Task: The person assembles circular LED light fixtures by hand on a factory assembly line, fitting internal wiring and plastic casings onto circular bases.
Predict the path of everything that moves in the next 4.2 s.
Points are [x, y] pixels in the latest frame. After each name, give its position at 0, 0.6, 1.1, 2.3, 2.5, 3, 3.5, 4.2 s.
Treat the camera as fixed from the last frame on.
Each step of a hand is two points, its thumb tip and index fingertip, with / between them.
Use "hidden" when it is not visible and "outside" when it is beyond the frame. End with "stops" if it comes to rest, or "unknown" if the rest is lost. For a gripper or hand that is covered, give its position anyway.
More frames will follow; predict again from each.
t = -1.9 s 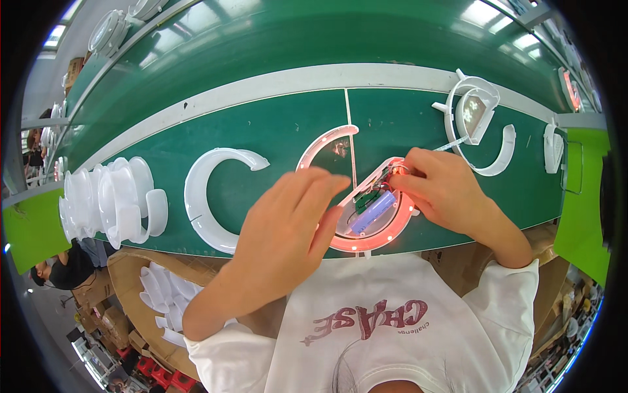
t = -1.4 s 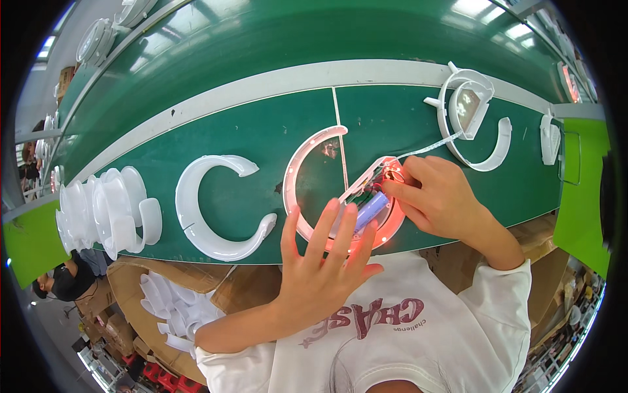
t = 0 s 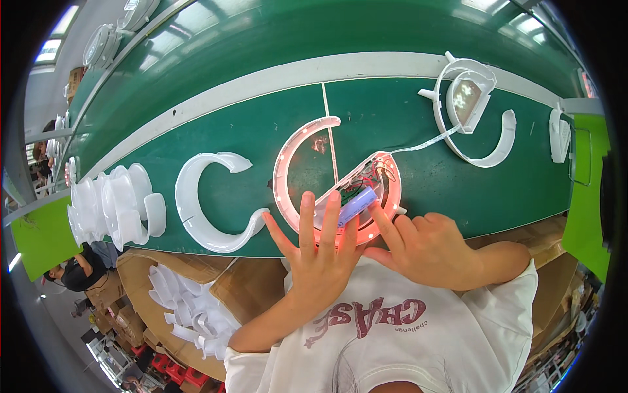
left hand: [356, 237]/[352, 219] [340, 229]/[340, 222] [340, 233]/[342, 225] [349, 251]/[348, 240] [349, 251]/[347, 241] [353, 248]/[349, 235] [348, 243]/[341, 231] [217, 213]/[200, 189]
right hand: [374, 250]/[375, 207] [358, 259]/[368, 209] [355, 259]/[366, 207] [357, 266]/[369, 221] [358, 268]/[374, 225] [360, 270]/[368, 221] [364, 264]/[368, 221] [361, 261]/[363, 224]

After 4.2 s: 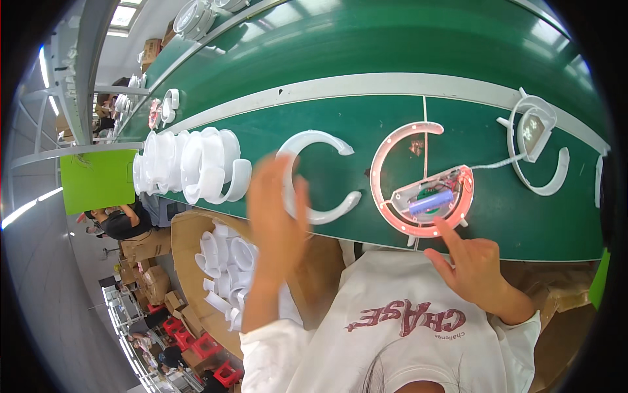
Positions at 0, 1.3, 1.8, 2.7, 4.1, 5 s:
LED lamp base with purple battery: [424, 187] [420, 190] [420, 190] [439, 200] [419, 193] [412, 200]
translucent C-shaped diffuser cover: [289, 177] [370, 208] [372, 205] [369, 169] [367, 215] [360, 197]
left hand: [313, 185]/[305, 158] [373, 169]/[373, 151] [381, 163]/[384, 147] [435, 183]/[443, 166] [374, 172]/[372, 133] [363, 213]/[345, 158]
right hand: [427, 257]/[438, 222] [434, 263]/[427, 252] [430, 257]/[422, 244] [430, 259]/[428, 237] [440, 282]/[443, 241] [432, 239]/[461, 203]

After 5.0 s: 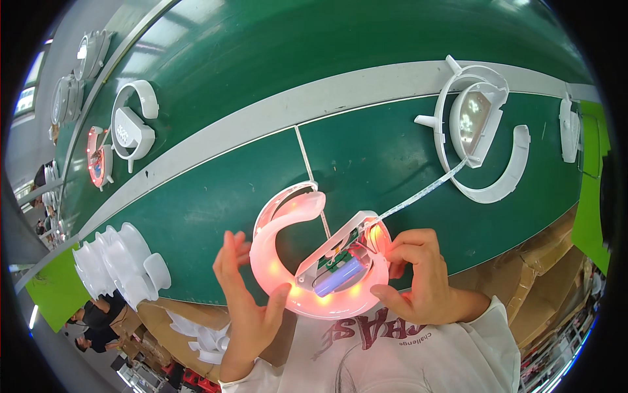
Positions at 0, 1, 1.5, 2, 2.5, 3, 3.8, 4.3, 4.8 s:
LED lamp base with purple battery: [329, 255] [342, 280] [310, 273] [321, 288] [321, 288] [313, 302] [333, 267] [336, 279] [324, 359]
white ring casing with ribbon cable: [477, 126] [477, 126] [477, 126] [477, 126] [477, 126] [477, 126] [477, 126] [477, 126] [488, 144]
translucent C-shaped diffuser cover: [270, 272] [251, 249] [238, 266] [232, 267] [225, 277] [220, 277] [241, 257] [244, 243] [266, 345]
left hand: [281, 284]/[237, 236] [329, 272]/[336, 249] [324, 298]/[326, 287] [311, 272]/[305, 265] [304, 278]/[296, 276] [299, 285]/[290, 279] [317, 286]/[327, 268] [322, 273]/[337, 256] [275, 274]/[265, 251]
right hand: [364, 293]/[389, 250] [377, 256]/[360, 240] [355, 266]/[344, 258] [352, 279]/[343, 267] [351, 287]/[337, 278] [356, 289]/[341, 279] [378, 258]/[359, 246] [378, 244]/[363, 236] [450, 213]/[467, 184]

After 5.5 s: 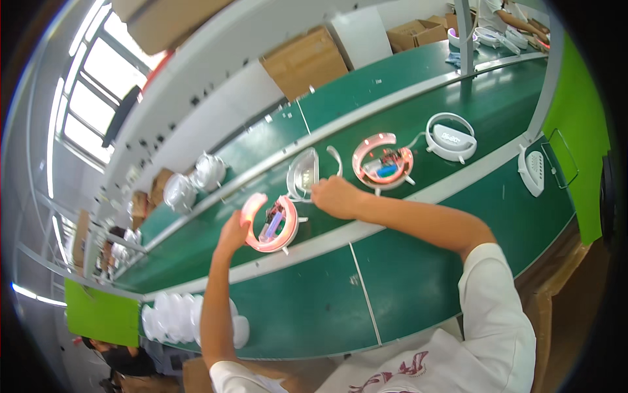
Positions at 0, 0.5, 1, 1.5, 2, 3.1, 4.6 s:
LED lamp base with purple battery: [272, 224] [274, 203] [265, 215] [265, 215] [265, 215] [360, 159] [408, 161]
translucent C-shaped diffuser cover: [250, 233] [268, 222] [250, 228] [250, 228] [250, 228] [337, 172] [417, 160]
LED lamp base with blue battery: [384, 163] [384, 163] [408, 151] [346, 282] [298, 312] [298, 312] [294, 307]
white ring casing with digital clock: [451, 138] [451, 138] [471, 127] [428, 256] [378, 288] stops
left hand: [249, 222]/[244, 216] [272, 195]/[267, 185] [400, 169]/[401, 158] [321, 320]/[328, 313] [271, 291]/[271, 280] [332, 147]/[329, 149] [271, 319]/[263, 307]
right hand: [325, 204]/[325, 201] [420, 153]/[421, 127] [473, 144]/[470, 117] [439, 284]/[425, 252] [367, 240]/[365, 211] [375, 166]/[375, 153] [398, 318]/[386, 300]

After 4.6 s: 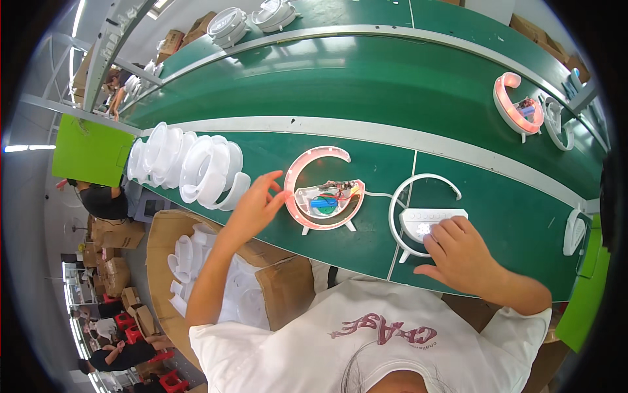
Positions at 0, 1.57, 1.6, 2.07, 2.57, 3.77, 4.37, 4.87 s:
LED lamp base with blue battery: [325, 192] [421, 221] [421, 221] [421, 221] [421, 221] [421, 221] [428, 222] [426, 224]
white ring casing with digital clock: [430, 219] [512, 220] stops
translucent C-shaped diffuser cover: [208, 174] [349, 216] [355, 231] [436, 310] [424, 261] [335, 268] [345, 233] [333, 235]
left hand: [286, 194]/[282, 175] [336, 267]/[345, 258] [345, 277]/[357, 271] [373, 273]/[376, 281] [370, 217]/[377, 192] [381, 208]/[387, 190] [415, 259]/[437, 236] [423, 259]/[435, 236]
right hand: [425, 266]/[429, 241] [446, 269]/[429, 258] [453, 258]/[427, 253] [478, 339]/[480, 308] [468, 292]/[468, 279] [417, 285]/[409, 277] [427, 279]/[451, 264] [429, 267]/[444, 273]

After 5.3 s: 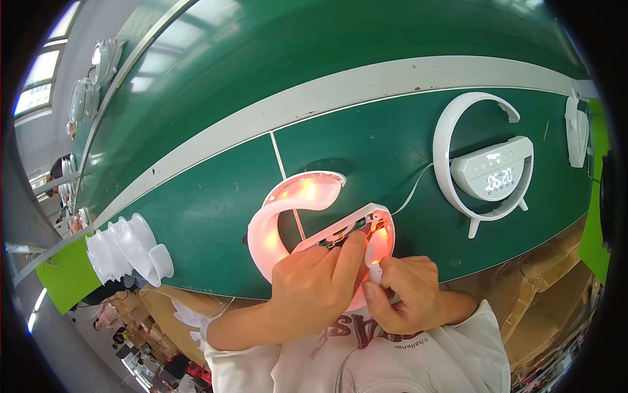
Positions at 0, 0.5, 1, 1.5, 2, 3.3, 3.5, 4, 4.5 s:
LED lamp base with blue battery: [332, 236] [331, 230] [349, 231] [332, 242] [330, 241] [340, 276] [335, 261] [330, 272] [328, 265]
translucent C-shaped diffuser cover: [265, 246] [281, 259] [313, 270] [276, 257] [277, 258] [279, 283] [269, 267] stops
left hand: [355, 263]/[357, 234] [378, 258]/[364, 226] [276, 214]/[232, 178] [252, 232]/[257, 191] [286, 238]/[276, 198] [293, 257]/[281, 204] [288, 253]/[280, 202] [288, 258]/[280, 206] [283, 243]/[281, 198]
right hand: [362, 286]/[384, 294] [382, 272]/[381, 275] [401, 247]/[402, 263] [381, 267]/[396, 275] [391, 267]/[406, 279] [334, 272]/[323, 210] [381, 279]/[408, 198] [370, 303]/[374, 232] [366, 286]/[372, 223]

